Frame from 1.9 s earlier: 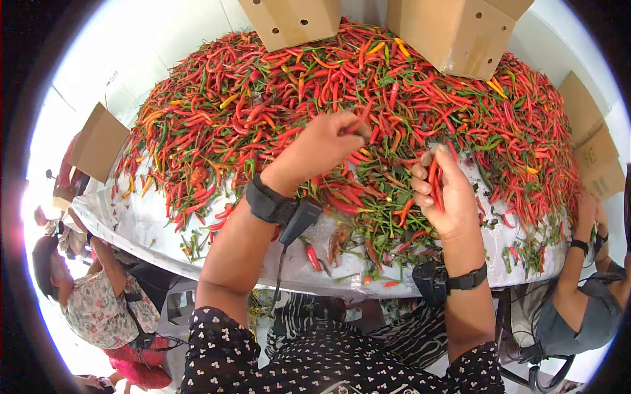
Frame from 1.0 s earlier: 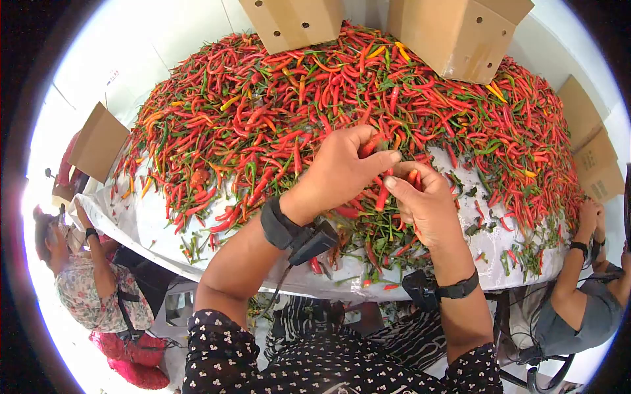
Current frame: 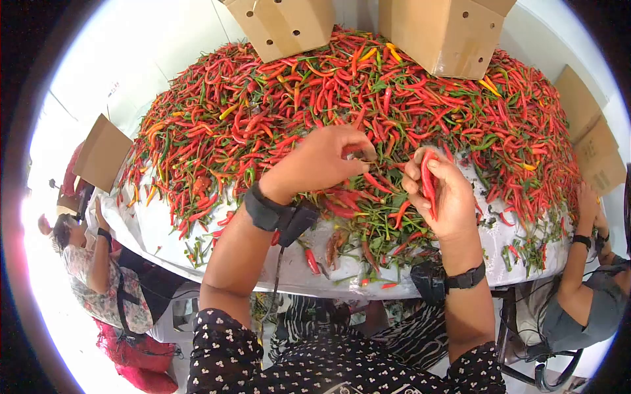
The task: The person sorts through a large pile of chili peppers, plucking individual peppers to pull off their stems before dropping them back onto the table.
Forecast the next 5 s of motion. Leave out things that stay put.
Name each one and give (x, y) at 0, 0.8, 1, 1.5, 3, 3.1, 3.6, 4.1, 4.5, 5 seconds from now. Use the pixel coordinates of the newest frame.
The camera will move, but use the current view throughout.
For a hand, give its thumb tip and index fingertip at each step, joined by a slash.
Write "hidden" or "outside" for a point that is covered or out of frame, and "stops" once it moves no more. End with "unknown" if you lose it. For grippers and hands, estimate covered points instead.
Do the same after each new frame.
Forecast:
bunch of red chili peppers: (429, 182) (423, 181) (430, 172) (445, 179) (428, 176) (428, 176) (426, 189) (423, 189) (445, 180) (446, 177)
orange-red chili pepper: hidden hidden hidden hidden hidden hidden hidden (388, 143) (406, 154) (403, 160)
left hand: (365, 166)/(367, 156) (379, 178)/(381, 175) (381, 173)/(377, 169) (360, 129)/(352, 124) (376, 168)/(382, 162) (379, 173)/(385, 164) (381, 175)/(377, 172) (363, 135)/(368, 134) (372, 147)/(376, 133) (377, 160)/(376, 159)
right hand: (432, 156)/(423, 159) (409, 162)/(407, 161) (406, 165)/(405, 166) (457, 144)/(450, 158) (399, 170)/(398, 166) (398, 171)/(397, 167) (395, 175)/(401, 168) (428, 162)/(418, 156) (430, 153)/(431, 161) (428, 156)/(432, 162)

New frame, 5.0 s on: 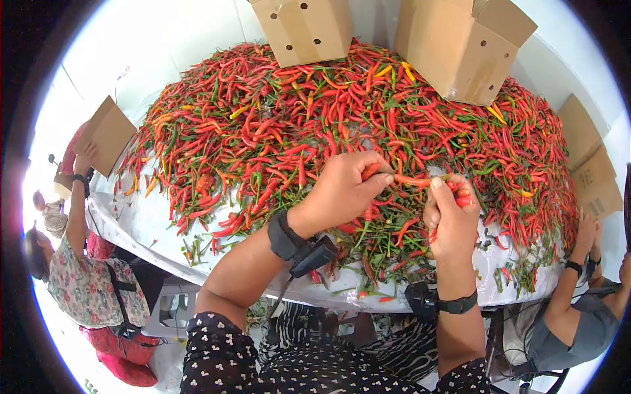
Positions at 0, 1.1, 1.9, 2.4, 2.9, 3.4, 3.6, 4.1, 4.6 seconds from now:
bunch of red chili peppers: (452, 200) (432, 209) (434, 199) (433, 201) (448, 208) (437, 209) (438, 209) (430, 209) (433, 201)
long red chili pepper: hidden (384, 195) (433, 173) (433, 176) (449, 175) hidden hidden hidden hidden
red chili pepper with green stem: hidden hidden hidden hidden hidden hidden hidden (378, 159) (409, 167)
left hand: (388, 179)/(386, 177) (385, 167)/(388, 156) (405, 197)/(404, 194) (401, 199)/(400, 198) (383, 186)/(384, 186) (360, 168)/(356, 165) (358, 166)/(344, 161) (358, 175)/(354, 163) (400, 194)/(398, 195)
right hand: (436, 179)/(439, 185) (411, 191)/(404, 191) (420, 190)/(422, 170) (419, 187)/(421, 181) (455, 180)/(447, 173) (443, 177)/(434, 186) (441, 176)/(433, 185) (425, 182)/(423, 189) (415, 184)/(413, 177)

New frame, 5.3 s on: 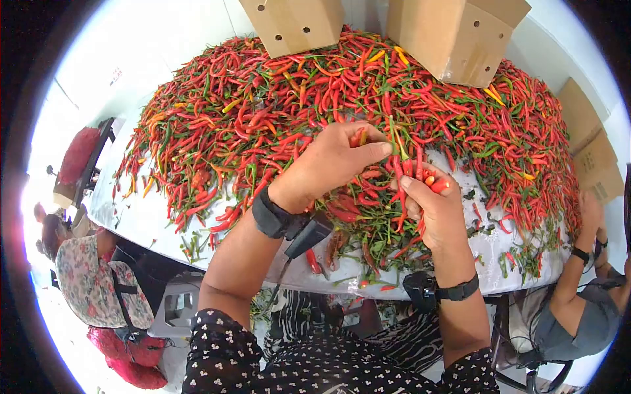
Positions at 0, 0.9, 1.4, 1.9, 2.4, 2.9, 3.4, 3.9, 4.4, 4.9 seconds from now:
bunch of red chili peppers: (424, 185) (418, 190) (414, 190) (427, 184) (432, 189) (420, 190) (425, 192) (418, 191) (416, 189) (440, 191)
slim orange chili pepper: hidden hidden hidden hidden hidden (386, 147) (392, 177) (390, 159) (385, 149) (368, 171)
left hand: (390, 146)/(392, 150) (391, 163)/(389, 165) (383, 167)/(381, 162) (351, 150)/(356, 136) (370, 186)/(371, 177) (386, 157)/(389, 160) (401, 187)/(405, 184) (397, 167)/(395, 164) (396, 164)/(391, 173) (368, 181)/(367, 173)
right hand: (404, 178)/(400, 168) (395, 187)/(392, 180) (389, 189)/(383, 183) (426, 169)/(413, 158) (435, 162)/(428, 167) (403, 177)/(406, 169) (419, 167)/(420, 168) (408, 176)/(404, 172) (399, 184)/(398, 179) (449, 165)/(440, 158)

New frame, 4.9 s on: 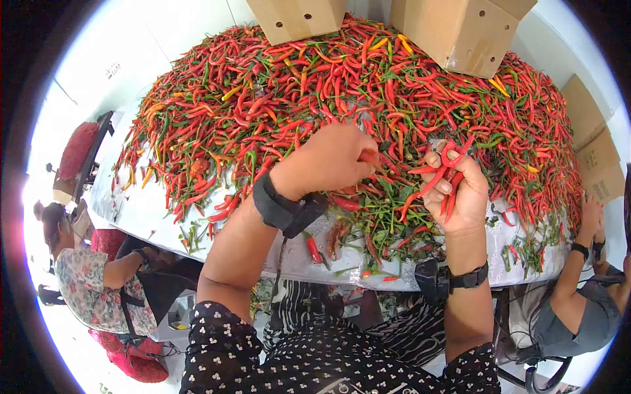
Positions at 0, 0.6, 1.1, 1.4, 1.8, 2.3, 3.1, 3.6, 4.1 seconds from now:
bunch of red chili peppers: (446, 179) (443, 177) (427, 174) (422, 174) (429, 179) hidden hidden hidden hidden
slim orange chili pepper: (371, 158) (371, 138) (390, 148) (392, 146) (388, 132) hidden hidden (361, 127) (374, 136)
plump red chili pepper: hidden hidden hidden hidden hidden hidden (343, 128) (376, 121) (389, 138)
left hand: (371, 168)/(370, 160) (378, 156)/(373, 157) (401, 165)/(398, 163) (402, 156)/(402, 157) (399, 145)/(397, 155) (326, 84)/(319, 96) (321, 94)/(344, 87) (346, 102)/(376, 99) (364, 118)/(387, 117)
right hand: (455, 154)/(445, 146) (445, 151)/(442, 149) (414, 161)/(413, 156) (402, 176)/(402, 171) (405, 184)/(405, 171) unknown

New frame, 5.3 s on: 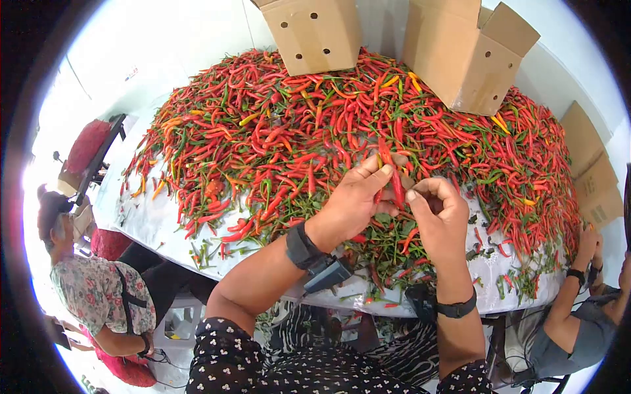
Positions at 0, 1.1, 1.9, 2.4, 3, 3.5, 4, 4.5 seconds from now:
slim orange chili pepper: (380, 169) (387, 167) (387, 176) (386, 180) (402, 185) (399, 179) (401, 179) (402, 185)
plump red chili pepper: (394, 180) (401, 188) (406, 190) (410, 190) (425, 190) (409, 196) (415, 194) (423, 192)
left hand: (386, 167)/(402, 163) (392, 166)/(399, 166) (401, 183)/(401, 181) (401, 185)/(401, 182) (405, 191)/(410, 190) (398, 184)/(406, 187) (405, 187)/(412, 186) (412, 194)/(417, 188)
right hand: (412, 195)/(416, 191) (405, 207)/(410, 199) (411, 204)/(408, 194) (415, 201)/(416, 192) (427, 194)/(428, 183) (429, 202)/(429, 189) (430, 199)/(433, 190) (435, 194)/(437, 186)

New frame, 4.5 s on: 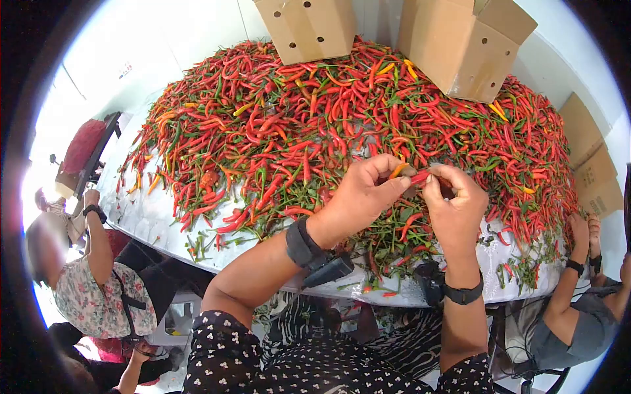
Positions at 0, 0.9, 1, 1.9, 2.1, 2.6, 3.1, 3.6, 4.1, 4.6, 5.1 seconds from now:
slim orange chili pepper: (398, 170) (392, 173) (387, 162) (411, 180) hidden hidden hidden hidden hidden hidden hidden
plump red chili pepper: (420, 177) (418, 190) (413, 175) (421, 185) (411, 185) (454, 198) (447, 185) (467, 187) (450, 201) (445, 190) (447, 193)
curved red chili pepper: hidden hidden hidden hidden hidden hidden hidden hidden (400, 184) (418, 179) (425, 188)
left hand: (409, 179)/(414, 173) (398, 186)/(409, 180) (393, 175)/(403, 168) (415, 193)/(425, 158) (399, 203)/(409, 155) (341, 160)/(331, 154) (398, 191)/(398, 181) (381, 161)/(377, 158) (384, 177)/(387, 167) (402, 181)/(411, 166) (401, 192)/(418, 154)
right hand: (433, 179)/(434, 171) (500, 178)/(489, 166) (544, 190)/(536, 168) (411, 191)/(396, 172) (415, 174)/(401, 169) (462, 169)/(457, 176) (438, 174)/(435, 176) (446, 175)/(445, 184) (453, 172)/(452, 181) (419, 185)/(416, 172) (421, 185)/(416, 179)

